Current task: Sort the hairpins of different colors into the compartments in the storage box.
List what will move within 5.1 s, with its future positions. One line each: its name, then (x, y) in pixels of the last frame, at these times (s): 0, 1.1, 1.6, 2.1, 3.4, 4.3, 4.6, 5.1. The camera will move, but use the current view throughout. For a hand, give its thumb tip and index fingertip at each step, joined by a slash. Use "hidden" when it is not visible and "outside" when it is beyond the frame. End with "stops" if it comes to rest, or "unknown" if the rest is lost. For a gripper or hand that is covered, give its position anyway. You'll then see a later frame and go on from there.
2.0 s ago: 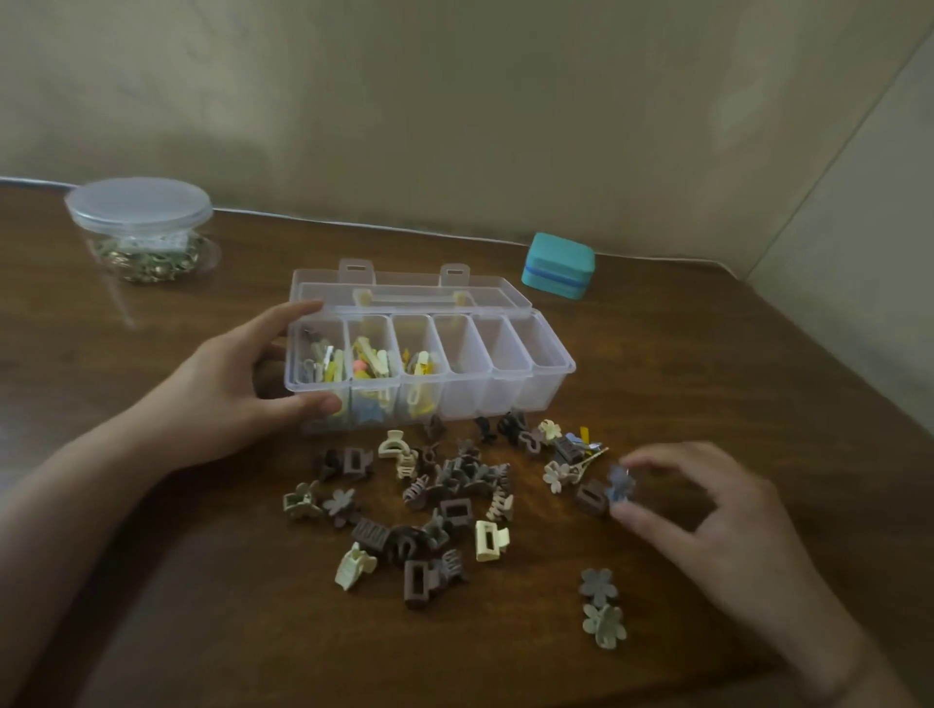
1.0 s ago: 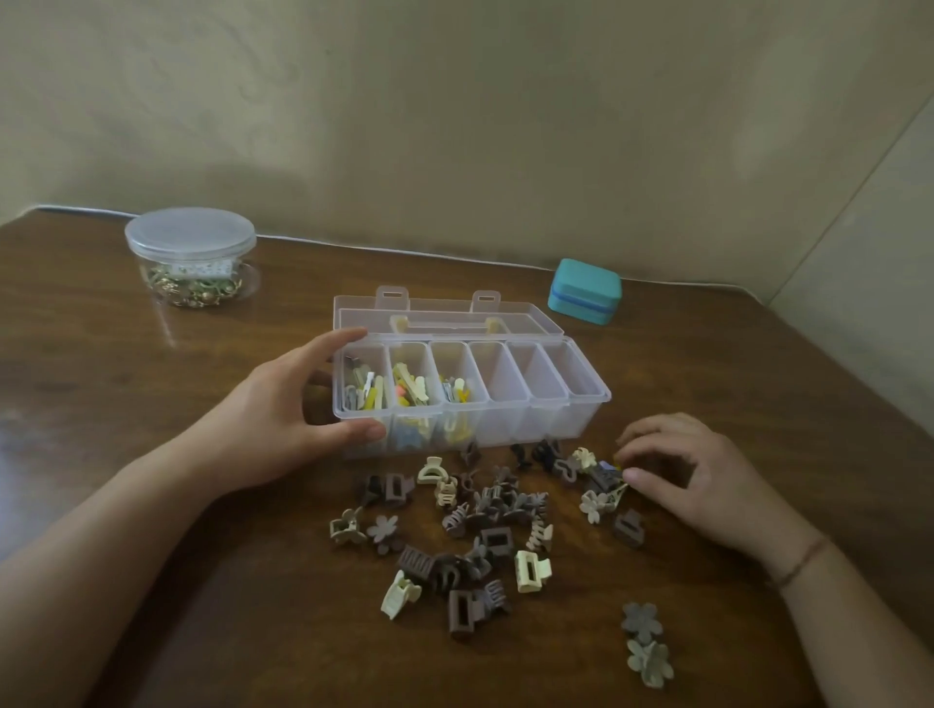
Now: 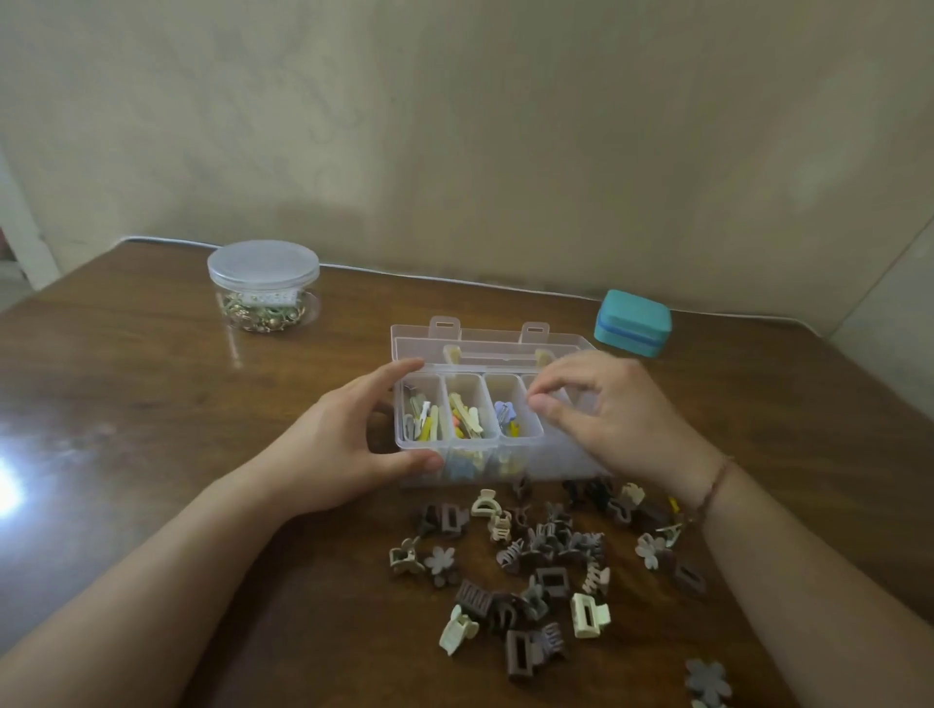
slim cream hairpin: (671, 531) (515, 412) (494, 420) stops
mauve flower claw clip: (441, 562) (441, 562) (441, 562) (441, 562) (441, 562) (468, 527) (530, 417) hidden
left hand: (441, 464)/(429, 351) (439, 463)/(427, 353) (438, 464)/(429, 353) (438, 465)/(431, 353) (439, 464)/(429, 351) (395, 390)/(387, 339) (447, 427)/(435, 345) (437, 433)/(430, 354)
right hand: (528, 399)/(521, 398) (528, 379)/(506, 395) (690, 466)/(673, 448) (695, 439)/(686, 442) (492, 495)/(474, 477) (457, 515)/(434, 510) (528, 414)/(516, 411) (471, 524)/(437, 510)

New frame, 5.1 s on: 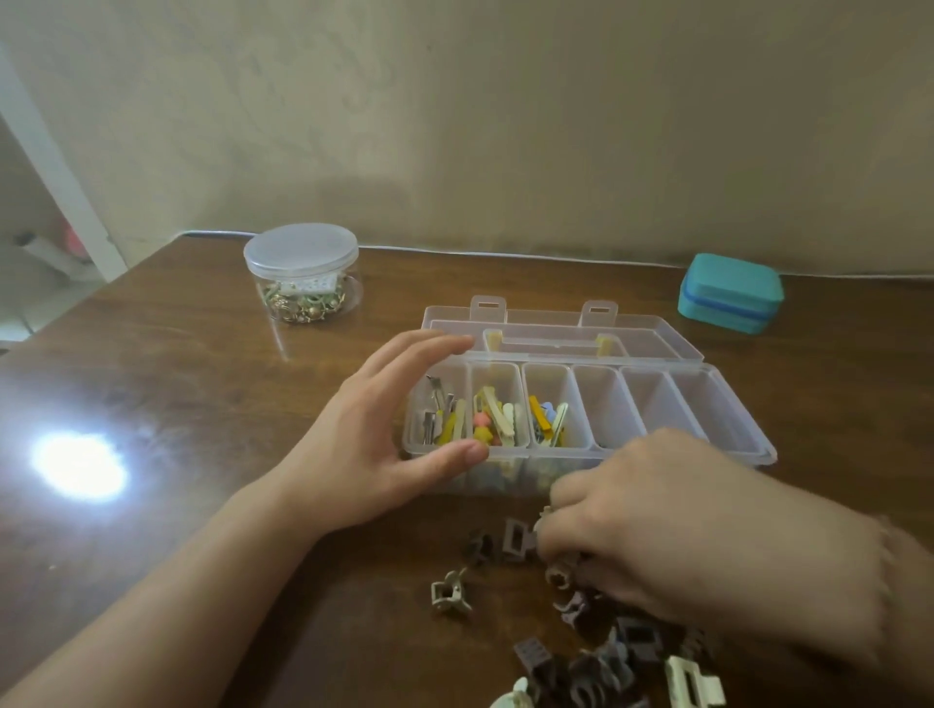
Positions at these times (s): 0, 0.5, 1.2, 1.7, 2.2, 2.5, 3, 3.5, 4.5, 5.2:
small beige claw clip: (559, 575) (590, 437) hidden hidden hidden hidden hidden hidden hidden hidden
small brown loop claw clip: (596, 545) (596, 545) (586, 488) hidden hidden hidden hidden hidden hidden hidden
small brown claw clip: (596, 515) (596, 515) (596, 515) (596, 515) (595, 465) hidden hidden hidden hidden hidden
cream arch claw clip: (544, 521) (544, 521) (544, 521) (544, 521) (544, 521) (544, 521) (562, 461) (566, 438) hidden hidden
small dark brown claw clip: (480, 547) (480, 547) (480, 547) (480, 547) (480, 547) (480, 547) (480, 547) (480, 547) (500, 559) (576, 431)
left hand: (485, 441)/(475, 343) (467, 447)/(459, 341) (454, 441)/(458, 345) (452, 439)/(456, 344) (449, 435)/(449, 339) stops
right hand: (530, 562)/(486, 539) (601, 425)/(577, 398) (570, 484)/(551, 466) (588, 508)/(547, 490) (567, 476)/(539, 446) (569, 440)/(541, 409) (556, 482)/(537, 445) (510, 554)/(479, 507) (482, 586)/(437, 543) (469, 661)/(411, 610)

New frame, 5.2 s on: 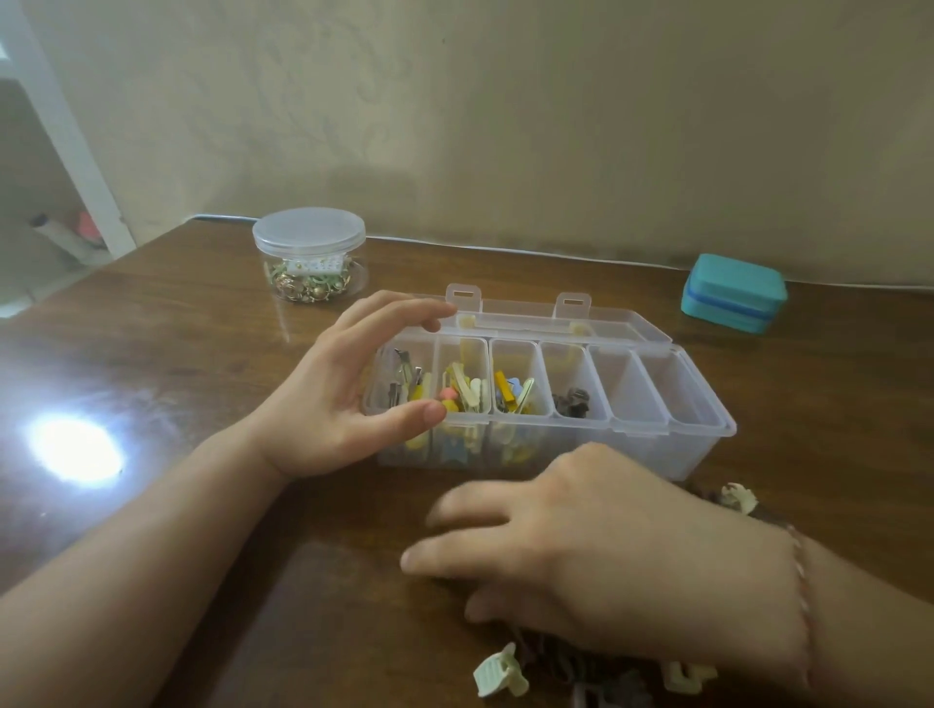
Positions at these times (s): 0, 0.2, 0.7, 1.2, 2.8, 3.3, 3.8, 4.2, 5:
brown ribbed claw clip: (526, 626) (526, 626) (526, 626) (526, 626) (533, 415) (558, 383) hidden hidden hidden
cream ribbed claw clip: (501, 672) (501, 672) (501, 672) (501, 672) (501, 672) (501, 672) (577, 392) hidden hidden
small taupe claw clip: (641, 553) (641, 553) (641, 553) (641, 553) (641, 553) (641, 553) (641, 553) (641, 553) (622, 364)
right hand: (458, 617)/(401, 566) (471, 560)/(433, 538) (571, 363)/(567, 341) (518, 545)/(499, 546) (539, 437)/(516, 413) (550, 505)/(506, 463) (570, 455)/(554, 428) (627, 400)/(609, 394) (612, 381)/(615, 372)

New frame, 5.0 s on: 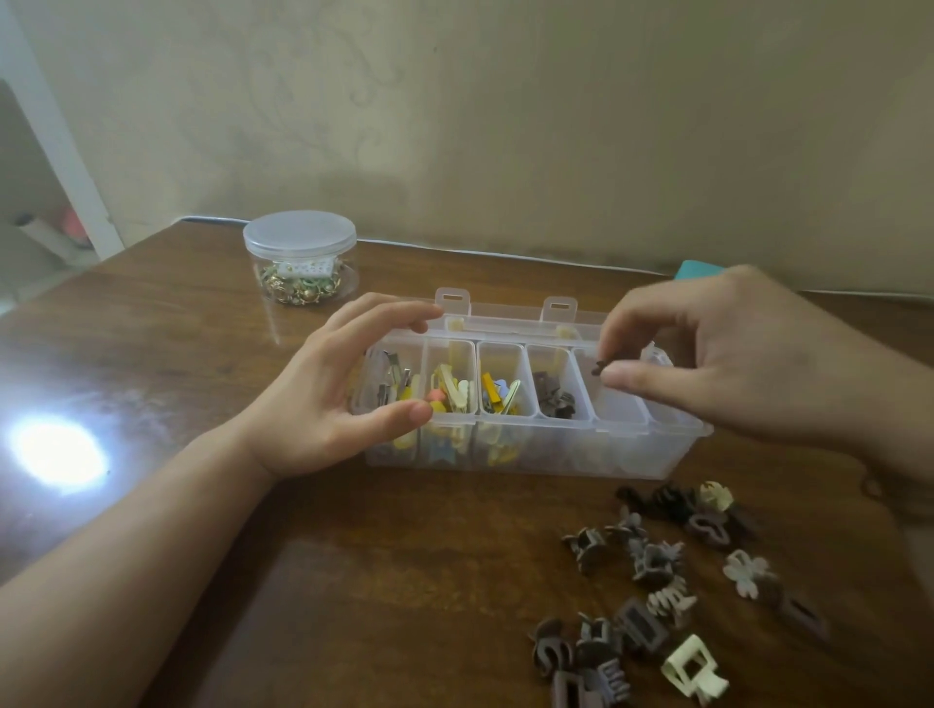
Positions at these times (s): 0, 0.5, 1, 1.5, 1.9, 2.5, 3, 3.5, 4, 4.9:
clear compartment storage box: (527, 387) (527, 387) (527, 387) (527, 387) (527, 387) (527, 387) (527, 387) (522, 392) (497, 399) (472, 410)
gray-brown claw clip: (585, 547) (594, 549) (606, 408) hidden hidden hidden hidden hidden hidden hidden
dark round claw clip: (550, 647) (550, 647) (550, 647) (550, 647) (550, 647) (536, 570) (609, 415) hidden hidden hidden
brown rectangular claw clip: (571, 691) (571, 691) (571, 691) (571, 691) (571, 691) (571, 691) (571, 691) (578, 668) (585, 420) hidden
left hand: (432, 399)/(441, 314) (432, 402)/(442, 317) (433, 399)/(444, 318) (433, 401)/(444, 317) (436, 404)/(447, 319) (430, 401)/(446, 319) (451, 410)/(463, 330) (485, 422)/(459, 332) (556, 448)/(509, 329) (522, 455)/(470, 346)
right hand: (592, 382)/(596, 373) (554, 564)/(523, 533) (599, 383)/(597, 374) (580, 525)/(578, 491) (611, 407)/(599, 386) (530, 584)/(490, 571) (599, 431)/(582, 410) (580, 695)/(544, 662) (599, 434)/(587, 392) (585, 491)/(580, 469)

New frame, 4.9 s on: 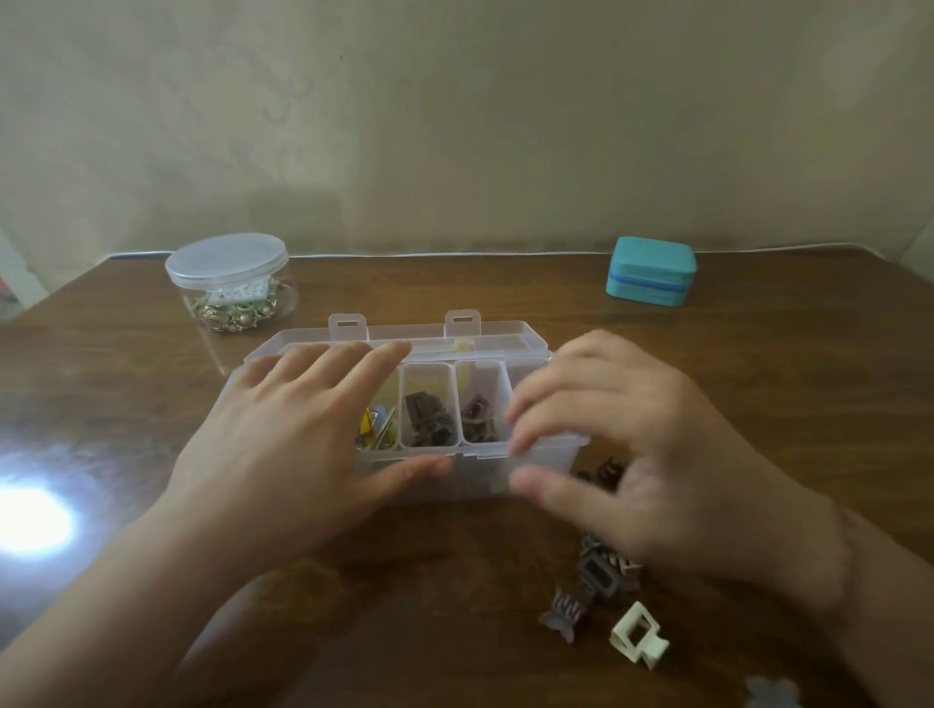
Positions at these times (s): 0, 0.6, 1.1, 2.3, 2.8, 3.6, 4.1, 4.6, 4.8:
mauve zigzag claw clip: (563, 615) (517, 461) (477, 423) hidden hidden hidden hidden hidden hidden
beige wavy claw clip: (625, 566) (625, 566) hidden hidden (627, 548) hidden hidden hidden hidden
cream rectangular claw clip: (639, 635) (639, 635) (639, 635) (639, 635) (639, 635) (639, 635) (553, 476) hidden hidden
right hand: (508, 478)/(506, 457) (524, 467)/(500, 437) (560, 554)/(544, 537) (565, 555)/(517, 532) (598, 559)/(544, 506) (580, 432)/(567, 421) (555, 510)/(539, 470) (611, 486)/(606, 471) (590, 526)/(558, 488)

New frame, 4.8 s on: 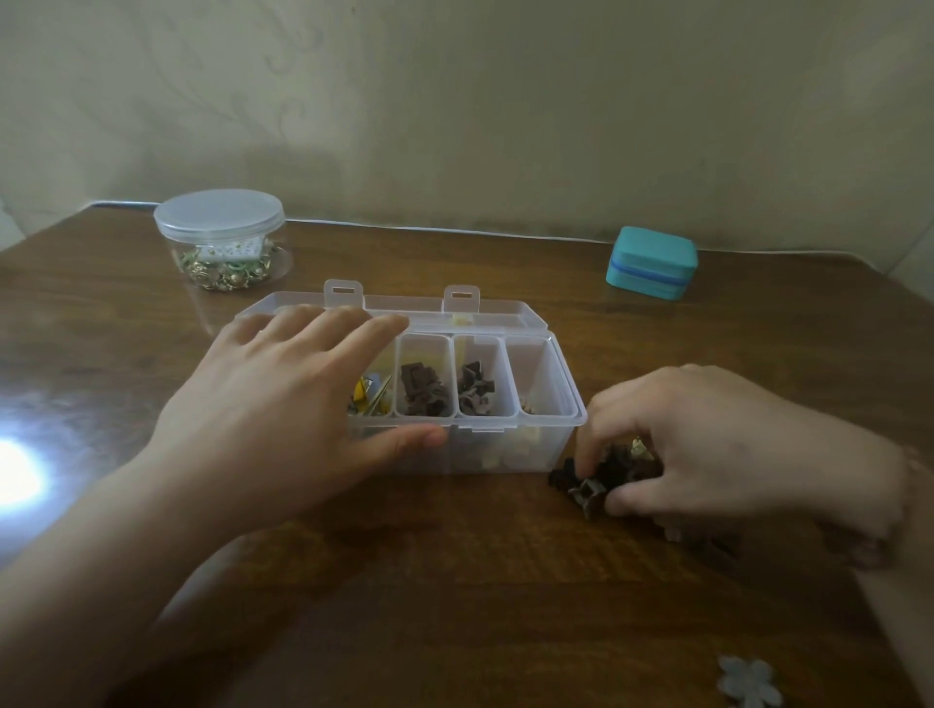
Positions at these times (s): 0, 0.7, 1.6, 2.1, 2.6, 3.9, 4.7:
taupe toothed claw clip: (588, 495) (528, 406) hidden hidden hidden hidden hidden
cream flower claw clip: (642, 448) (642, 448) (642, 448) (642, 448) (642, 448) (618, 367) (527, 397)
dark brown ridged claw clip: (674, 471) (674, 471) (674, 471) (674, 471) (674, 471) (674, 471) (665, 397)
right hand: (580, 506)/(551, 467) (599, 409)/(593, 404) (553, 393)/(547, 368) (556, 489)/(538, 452) (575, 375)/(562, 353) (606, 345)/(614, 331) (645, 427)/(619, 388)

